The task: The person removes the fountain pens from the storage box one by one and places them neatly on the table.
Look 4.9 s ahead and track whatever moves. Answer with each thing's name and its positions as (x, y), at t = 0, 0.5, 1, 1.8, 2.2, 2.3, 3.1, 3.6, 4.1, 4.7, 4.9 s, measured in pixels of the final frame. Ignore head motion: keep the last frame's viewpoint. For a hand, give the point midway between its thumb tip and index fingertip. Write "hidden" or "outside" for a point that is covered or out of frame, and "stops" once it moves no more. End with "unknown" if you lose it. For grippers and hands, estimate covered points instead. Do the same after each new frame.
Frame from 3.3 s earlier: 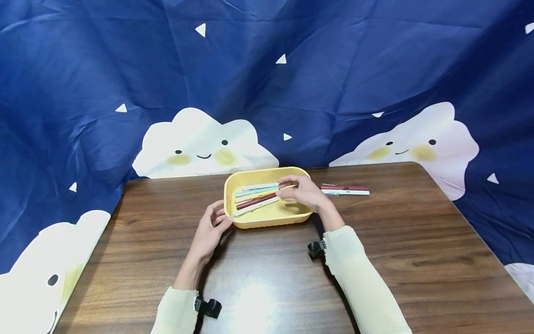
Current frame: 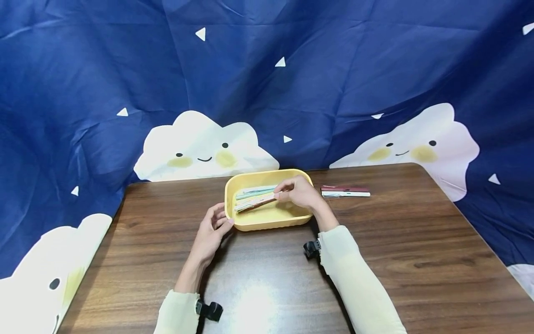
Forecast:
white fountain pen: (257, 202) (263, 196) (272, 189) (291, 183) (299, 183) (300, 184) (316, 184) (323, 186) (332, 187) (340, 189) (342, 190)
right hand: (282, 196) (291, 191) (300, 187) (319, 181) (327, 181) (328, 181) (343, 181) (350, 182) (359, 184) (368, 187) (370, 189)

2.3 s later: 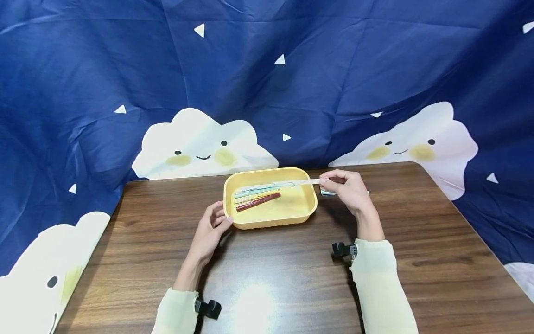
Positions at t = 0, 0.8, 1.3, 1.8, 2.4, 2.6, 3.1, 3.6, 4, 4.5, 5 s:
white fountain pen: (300, 183) (315, 182) (322, 185) (331, 186) (339, 187) (341, 188) (344, 192) stops
right hand: (327, 180) (343, 179) (349, 181) (358, 183) (367, 186) (369, 188) (370, 191) stops

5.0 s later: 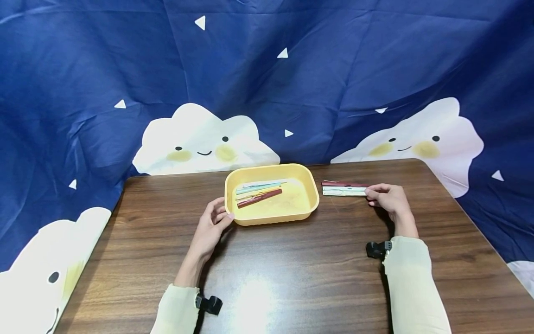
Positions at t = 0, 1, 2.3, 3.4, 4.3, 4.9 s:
right hand: (371, 191) (370, 186) (341, 176) (307, 177) (287, 181) (280, 190)

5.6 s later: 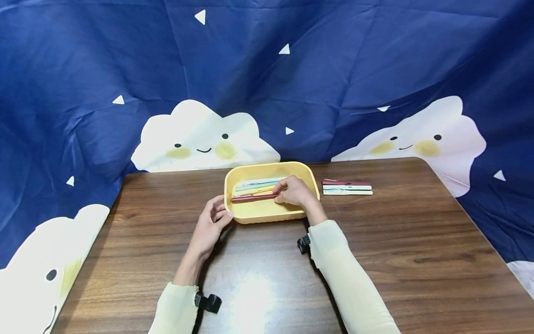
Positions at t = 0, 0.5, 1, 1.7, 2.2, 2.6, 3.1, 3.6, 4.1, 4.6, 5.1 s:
dark red fountain pen: (255, 198) (255, 198) (256, 197) (256, 193) (258, 192) (262, 189) (268, 185) (276, 182) (287, 179) (298, 177) (307, 176)
right hand: (280, 196) (281, 198) (280, 196) (277, 190) (279, 186) (283, 185) (292, 182) (302, 180) (314, 177) (324, 175) (335, 175)

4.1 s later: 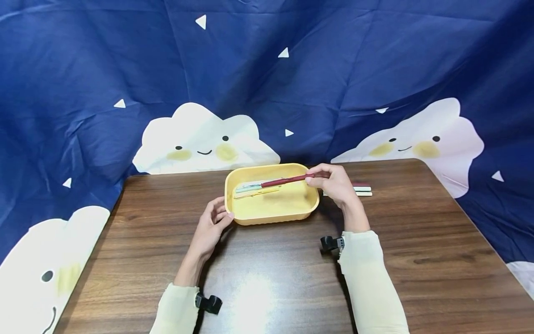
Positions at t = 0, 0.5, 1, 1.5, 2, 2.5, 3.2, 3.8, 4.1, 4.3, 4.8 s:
dark red fountain pen: (287, 180) (297, 178) (308, 177) (317, 179) (326, 182) (337, 186) (347, 194) stops
right hand: (313, 178) (324, 176) (334, 176) (343, 179) (352, 182) (365, 187) (374, 196) stops

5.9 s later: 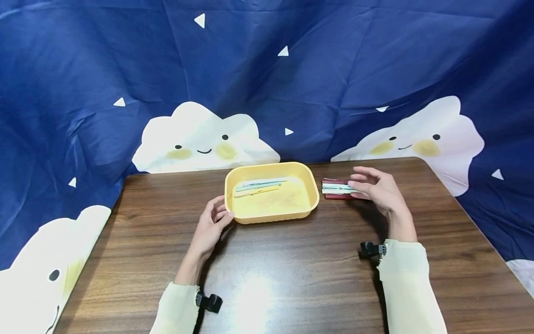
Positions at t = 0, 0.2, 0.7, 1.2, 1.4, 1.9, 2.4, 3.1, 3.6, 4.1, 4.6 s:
right hand: (357, 176) (351, 174) (336, 171) (322, 171) (319, 171) (309, 173) (298, 176) (283, 183) (277, 189) (279, 195) (281, 193)

